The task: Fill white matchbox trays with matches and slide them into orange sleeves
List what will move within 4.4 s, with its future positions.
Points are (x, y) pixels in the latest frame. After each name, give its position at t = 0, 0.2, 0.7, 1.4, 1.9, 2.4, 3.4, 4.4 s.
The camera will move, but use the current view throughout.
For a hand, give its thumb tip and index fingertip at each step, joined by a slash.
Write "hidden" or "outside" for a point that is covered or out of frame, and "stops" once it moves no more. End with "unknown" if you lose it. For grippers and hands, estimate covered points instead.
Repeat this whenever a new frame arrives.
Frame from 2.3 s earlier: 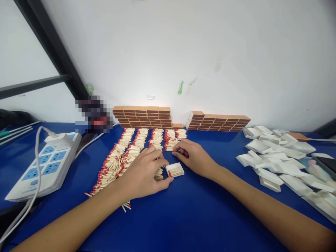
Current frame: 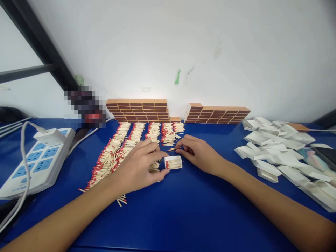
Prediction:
red-tipped match: (173, 150) (173, 151) (175, 151) (170, 159) hidden hidden hidden hidden
red-tipped match: hidden hidden hidden hidden hidden hidden (174, 146) (170, 153)
right hand: (178, 150)/(176, 151) (178, 150)/(177, 151) (179, 150)/(180, 151) (177, 155)/(177, 157) (172, 148)/(173, 149) (175, 148)/(176, 151) (177, 146)/(178, 148) (175, 153)/(174, 155)

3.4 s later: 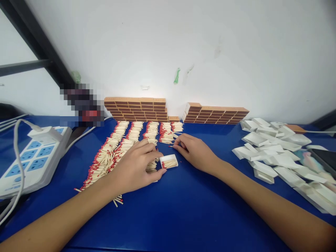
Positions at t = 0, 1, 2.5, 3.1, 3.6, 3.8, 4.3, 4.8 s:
red-tipped match: (172, 146) (167, 153) hidden hidden hidden hidden hidden hidden
red-tipped match: hidden hidden hidden (166, 144) (167, 152) (167, 160) hidden hidden
right hand: (175, 146)/(176, 149) (172, 154)/(172, 156) (174, 147)/(175, 149) (171, 146)/(168, 146) (172, 152)/(174, 154) (171, 157)/(172, 160) (172, 144)/(174, 146) (170, 147)/(170, 148)

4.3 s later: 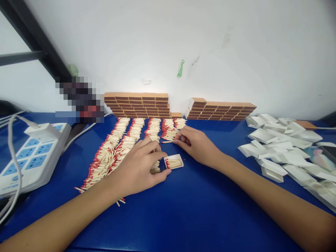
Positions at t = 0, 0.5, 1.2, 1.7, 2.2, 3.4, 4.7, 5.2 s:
red-tipped match: hidden (167, 143) (173, 149) (174, 154) hidden hidden hidden hidden
red-tipped match: hidden hidden hidden hidden hidden hidden (167, 140) (173, 142)
right hand: (175, 141)/(177, 143) (173, 144)/(173, 145) (179, 150)/(179, 150) (180, 152)/(181, 155) (173, 146)/(173, 147) (174, 144)/(170, 143) (173, 142)/(175, 143) (179, 142)/(180, 145)

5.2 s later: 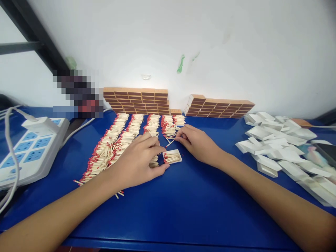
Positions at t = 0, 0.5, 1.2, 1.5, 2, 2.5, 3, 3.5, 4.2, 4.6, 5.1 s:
white matchbox tray: (172, 157) (171, 155) (173, 158) (173, 158) (172, 158) (171, 158) (172, 158) (172, 158) (175, 164) stops
red-tipped match: (172, 138) (174, 148) hidden hidden hidden hidden hidden hidden hidden hidden hidden
red-tipped match: hidden (164, 139) (164, 139) (164, 139) (164, 139) (164, 139) (164, 139) (170, 142) hidden hidden hidden
red-tipped match: hidden hidden hidden hidden hidden hidden (186, 139) hidden hidden (186, 143) (180, 145)
left hand: (168, 163)/(166, 155) (167, 162)/(166, 154) (168, 164)/(166, 157) (168, 164)/(166, 156) (168, 165)/(166, 156) (167, 164)/(166, 155) (168, 165)/(166, 156) (168, 165)/(166, 157) (170, 172)/(168, 161) stops
right hand: (177, 138)/(179, 141) (180, 146)/(184, 151) (184, 139)/(181, 139) (182, 139)/(182, 143) (173, 142)/(174, 145) (180, 146)/(179, 149) (189, 136)/(183, 137) (172, 141)/(175, 144) (178, 140)/(187, 145) (189, 139)/(188, 141) (181, 143)/(183, 146)

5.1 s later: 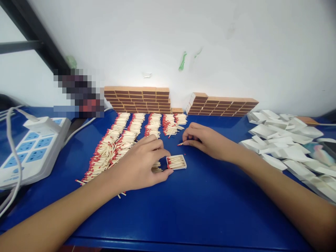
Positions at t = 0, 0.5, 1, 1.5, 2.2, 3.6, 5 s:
red-tipped match: (181, 143) (175, 155) hidden hidden hidden hidden hidden
red-tipped match: (182, 143) (175, 155) hidden hidden hidden hidden hidden
red-tipped match: hidden hidden hidden (175, 136) (181, 146) (175, 156) hidden
right hand: (183, 142)/(185, 145) (177, 153)/(180, 156) (173, 154)/(180, 157) (175, 135)/(175, 137) (185, 143)/(186, 145) (182, 153)/(184, 157) (179, 151)/(182, 155)

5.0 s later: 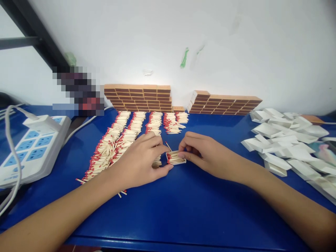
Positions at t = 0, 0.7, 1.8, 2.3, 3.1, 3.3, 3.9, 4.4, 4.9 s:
white matchbox tray: (176, 157) (180, 166) (179, 160) stops
red-tipped match: (169, 146) (170, 138) (177, 156) hidden hidden hidden hidden hidden hidden
left hand: (171, 164)/(170, 156) (174, 172)/(173, 164) (172, 166)/(171, 157) (170, 165)/(168, 158) (171, 166)/(169, 157) stops
right hand: (180, 150)/(183, 154) (174, 138)/(176, 140) (181, 155)/(183, 158) (179, 166)/(169, 167) (178, 160)/(175, 162) (178, 158)/(175, 159) (180, 156)/(178, 157) (181, 156)/(175, 158) (187, 153)/(188, 154)

